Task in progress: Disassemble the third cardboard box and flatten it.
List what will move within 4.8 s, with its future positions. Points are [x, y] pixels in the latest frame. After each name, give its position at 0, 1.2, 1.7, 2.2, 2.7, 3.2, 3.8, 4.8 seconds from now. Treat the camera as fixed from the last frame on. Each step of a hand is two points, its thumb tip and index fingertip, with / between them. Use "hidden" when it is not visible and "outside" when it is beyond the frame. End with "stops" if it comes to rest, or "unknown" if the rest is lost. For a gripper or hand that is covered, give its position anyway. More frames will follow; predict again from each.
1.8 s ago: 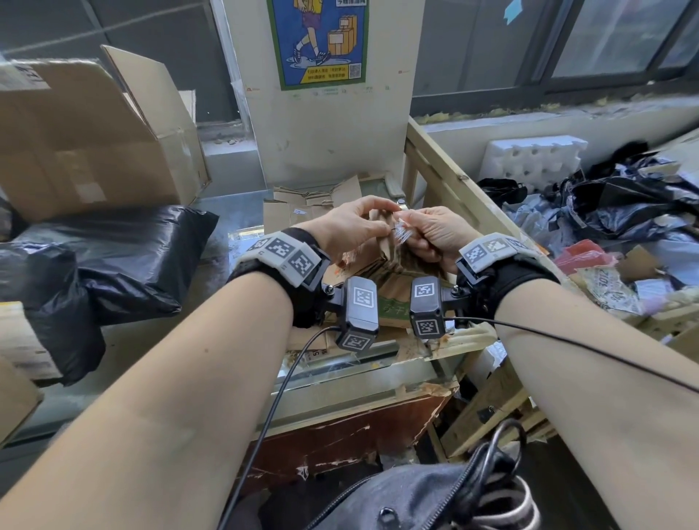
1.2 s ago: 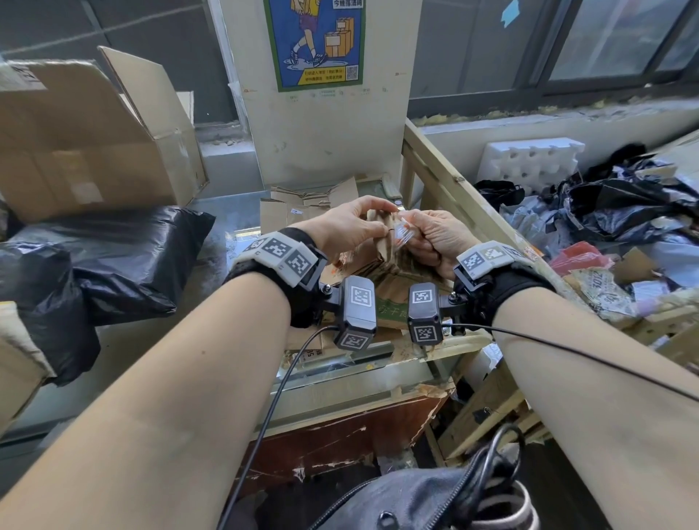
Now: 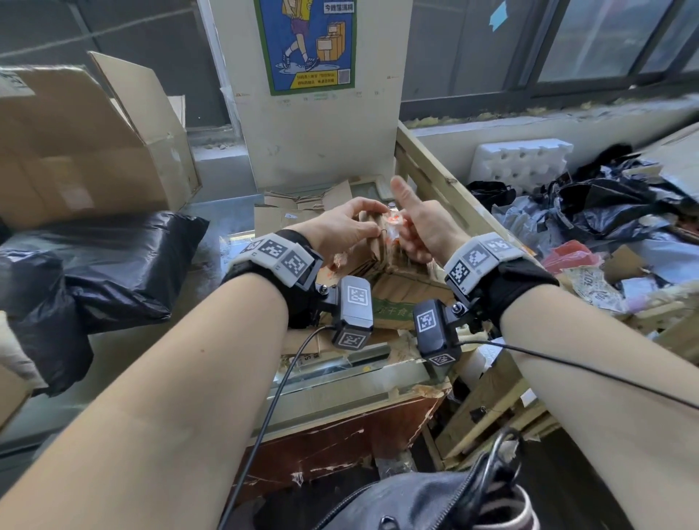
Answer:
small cardboard box with green print: [380, 275] [381, 277] [385, 277] [384, 275] [387, 276] [389, 276] [395, 277] [402, 278]
clear tape strip with orange print: [393, 222] [401, 239] [409, 238] [414, 237] [415, 239] [412, 236] [411, 229] [421, 233]
left hand: [378, 229]/[386, 211] [392, 225]/[390, 213] [396, 234]/[394, 213] [393, 233]/[391, 213] [392, 235]/[390, 213] [393, 234]/[394, 213] [395, 231]/[403, 213] [390, 224]/[406, 218]
right hand: [388, 181]/[406, 233] [398, 229]/[407, 237] [408, 227]/[420, 236] [417, 227]/[431, 242] [422, 225]/[442, 239] [421, 223]/[437, 234] [397, 227]/[401, 226] [421, 234]/[434, 225]

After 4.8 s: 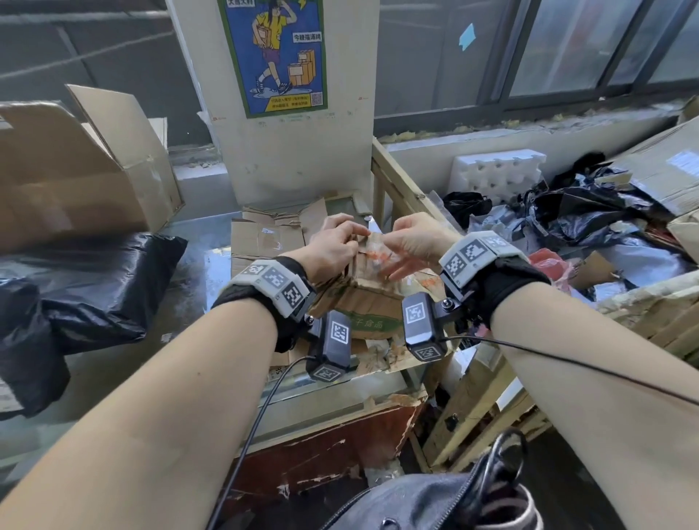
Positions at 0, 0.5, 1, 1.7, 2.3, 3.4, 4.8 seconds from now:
small cardboard box with green print: [366, 293] [385, 296] [382, 298] [366, 311] [373, 310] [381, 299] [389, 298]
clear tape strip with orange print: [378, 251] [389, 249] [384, 265] [374, 268] [379, 259] [402, 271] [417, 269]
left hand: [352, 243]/[368, 236] [380, 256]/[372, 250] [372, 263]/[369, 257] [357, 252]/[360, 234] [380, 315]/[360, 238] [397, 310]/[364, 233] [405, 312]/[375, 229]
right hand: [379, 252]/[389, 244] [384, 262]/[387, 251] [392, 256]/[385, 258] [368, 275]/[379, 282] [377, 274]/[385, 283] [378, 261]/[383, 271] [402, 257]/[393, 262]

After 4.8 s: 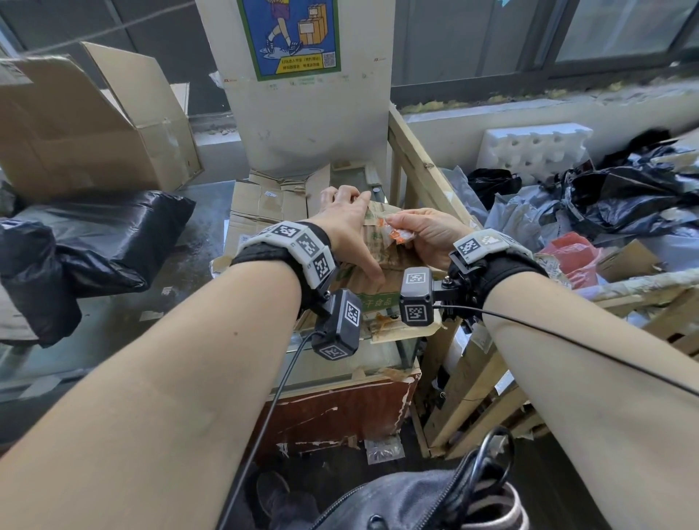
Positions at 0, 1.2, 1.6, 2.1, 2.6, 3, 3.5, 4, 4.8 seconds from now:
clear tape strip with orange print: [400, 235] [405, 233] [411, 230] [416, 229] [414, 231] [407, 229] [402, 234] [389, 250] [406, 248]
left hand: [383, 278]/[365, 193] [383, 277]/[367, 190] [382, 278]/[367, 190] [380, 277]/[364, 188] [382, 281]/[390, 217] [380, 278]/[388, 212] [377, 280]/[383, 214] [375, 283]/[381, 216] [392, 282]/[383, 195]
right hand: [384, 221]/[375, 226] [396, 219]/[389, 223] [407, 217]/[392, 219] [414, 215]/[410, 215] [413, 218]/[414, 220] [406, 220]/[414, 215] [401, 208]/[407, 205] [366, 228]/[391, 238] [396, 227]/[398, 238]

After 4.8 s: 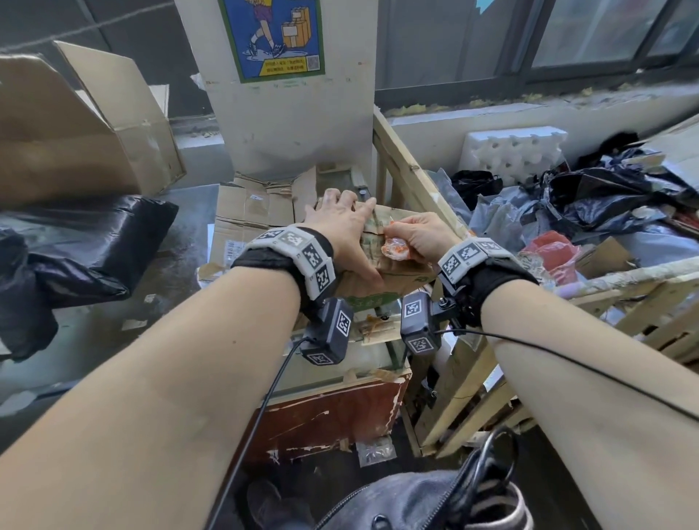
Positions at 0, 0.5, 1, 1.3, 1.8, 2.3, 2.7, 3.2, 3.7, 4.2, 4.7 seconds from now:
small cardboard box with green print: [371, 258] [380, 257] [378, 257] [379, 256] [377, 259] [377, 260] [376, 259] [374, 258] [372, 254] [367, 252] [367, 212]
clear tape strip with orange print: [395, 249] [408, 251] [413, 245] [415, 245] [418, 247] [421, 246] [425, 243] [406, 245] [401, 250] [407, 241] [408, 184]
left hand: [383, 283]/[371, 197] [388, 286]/[383, 199] [386, 284]/[380, 198] [385, 286]/[379, 199] [382, 289]/[379, 200] [380, 288]/[376, 199] [380, 287]/[376, 199] [378, 284]/[371, 198] [377, 279]/[369, 194] [373, 280]/[363, 194] [370, 231]/[371, 129]
right hand: [385, 228]/[387, 239] [395, 232]/[399, 240] [401, 227]/[405, 233] [404, 228]/[408, 232] [408, 230]/[418, 237] [413, 229]/[419, 237] [417, 227]/[422, 236] [411, 221]/[412, 236] [388, 218]/[401, 221] [389, 215]/[390, 231] [394, 146]/[401, 166]

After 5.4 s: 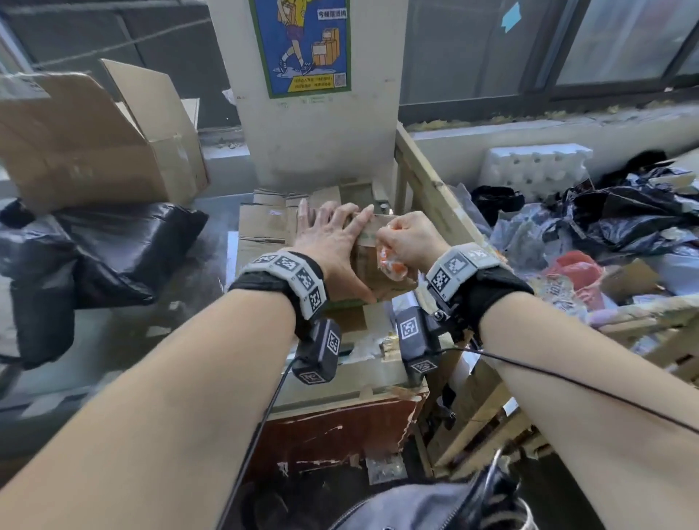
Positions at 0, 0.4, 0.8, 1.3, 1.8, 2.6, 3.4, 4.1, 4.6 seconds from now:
small cardboard box with green print: [360, 262] [374, 264] [380, 265] [382, 267] [382, 269] [373, 269] [378, 265] [380, 268] [382, 269]
clear tape strip with orange print: [392, 264] [409, 266] [419, 262] [424, 259] [428, 258] [410, 262] [427, 253] [443, 258] [445, 259]
left hand: [378, 299]/[371, 205] [391, 294]/[383, 210] [399, 294]/[393, 214] [402, 297]/[395, 215] [400, 300]/[395, 217] [397, 296]/[386, 213] [398, 295]/[391, 214] [399, 300]/[394, 218] [399, 304]/[396, 221]
right hand: [379, 234]/[382, 251] [397, 237]/[400, 248] [408, 236]/[404, 241] [413, 235]/[411, 238] [419, 238]/[415, 244] [410, 217]/[396, 239] [434, 214]/[434, 235] [450, 221]/[446, 230] [450, 222]/[443, 229]

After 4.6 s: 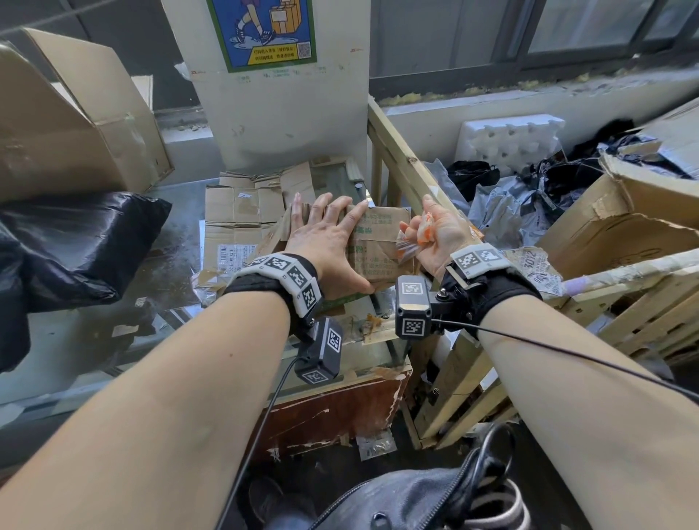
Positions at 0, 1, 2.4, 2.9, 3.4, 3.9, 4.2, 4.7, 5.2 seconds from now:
clear tape strip with orange print: [419, 237] [419, 237] [419, 242] [421, 241] [421, 245] [422, 251] [426, 252] [427, 255] [429, 262]
left hand: [375, 286]/[368, 200] [375, 292]/[370, 203] [369, 299]/[372, 211] [367, 296]/[372, 209] stops
right hand: [423, 198]/[417, 206] [414, 202]/[413, 215] [399, 220]/[402, 231] [402, 225]/[404, 234] [399, 231]/[403, 238] [400, 238]/[405, 243] [402, 239]/[407, 245] [396, 237]/[406, 245] [401, 208]/[419, 238]

